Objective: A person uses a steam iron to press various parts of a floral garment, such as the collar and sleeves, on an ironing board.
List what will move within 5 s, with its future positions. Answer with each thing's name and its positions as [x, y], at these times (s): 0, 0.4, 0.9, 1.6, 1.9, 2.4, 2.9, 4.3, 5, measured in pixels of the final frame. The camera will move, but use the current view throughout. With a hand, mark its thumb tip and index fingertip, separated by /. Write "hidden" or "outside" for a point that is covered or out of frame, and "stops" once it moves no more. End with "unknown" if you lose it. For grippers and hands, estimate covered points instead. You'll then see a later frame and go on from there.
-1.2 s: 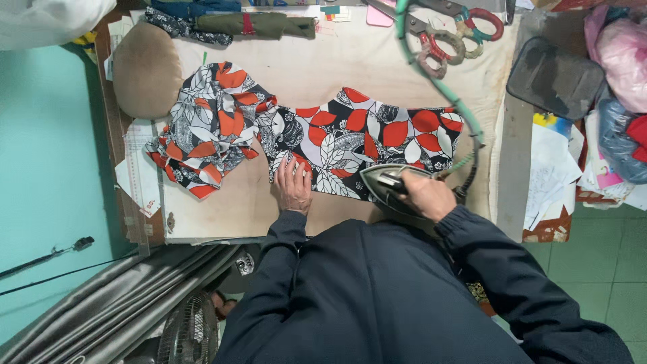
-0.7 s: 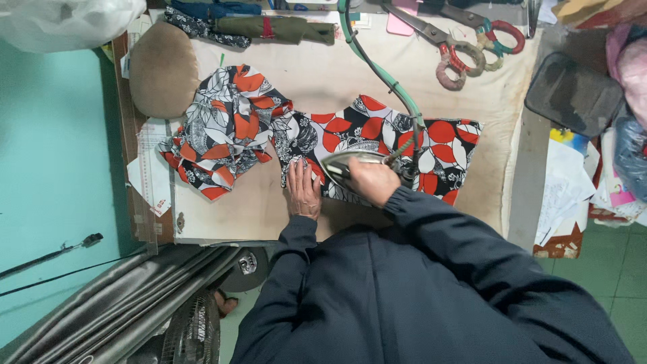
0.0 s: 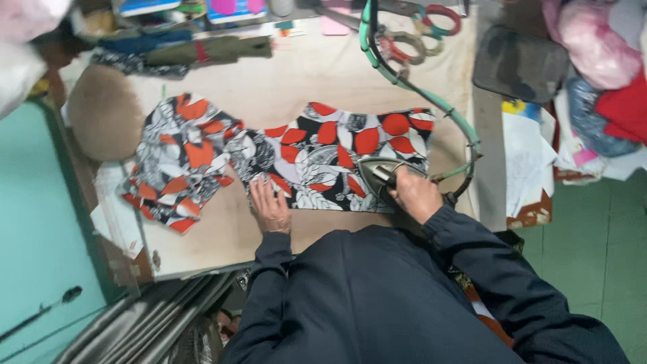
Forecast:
steam iron with green hose: [392, 182] [421, 163] [378, 193] [395, 170] [384, 159] [345, 133] [378, 136] [512, 89] [500, 115]
red, black and white floral garment: [281, 160] [282, 162] [281, 157] [276, 162] [273, 161] [269, 164] [274, 164] [288, 166] [282, 165]
left hand: [282, 190]/[270, 181] [284, 189]/[269, 180] [282, 190]/[269, 181] [301, 144]/[294, 133] [312, 112]/[303, 111] [300, 111]/[291, 101] [271, 166]/[268, 159] [266, 271]/[263, 264] [282, 194]/[278, 192]
right hand: [396, 194]/[404, 182] [409, 163]/[429, 156] [384, 200]/[390, 183] [396, 177]/[401, 161] [370, 166]/[383, 153] [332, 144]/[341, 128] [369, 137]/[381, 125] [507, 49]/[530, 49] [310, 214]/[300, 191]

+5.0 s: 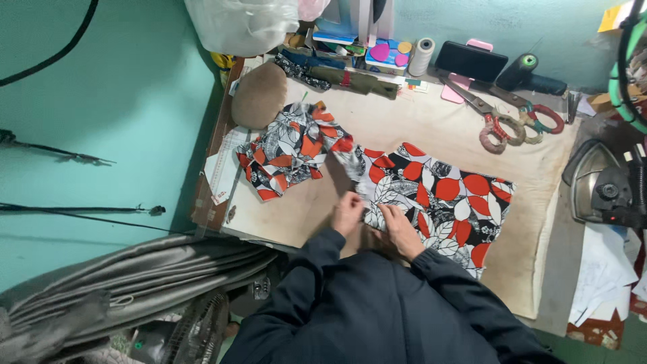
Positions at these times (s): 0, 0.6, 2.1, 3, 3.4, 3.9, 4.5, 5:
red, black and white floral garment: [372, 180] [360, 172] [121, 199] [326, 182] [325, 186] [327, 185] [333, 188] [331, 193]
left hand: [362, 203]/[359, 200] [365, 177]/[365, 172] outside [274, 140]/[257, 138] [266, 215]/[265, 211] [366, 184]/[372, 173] [330, 187]/[338, 183] [371, 211]/[381, 205]
right hand: [379, 229]/[380, 205] [427, 182]/[416, 166] [310, 260]/[304, 251] [488, 219]/[500, 214] [488, 244]/[496, 228] [515, 215]/[519, 214] [471, 267]/[477, 266] [477, 258]/[479, 259]

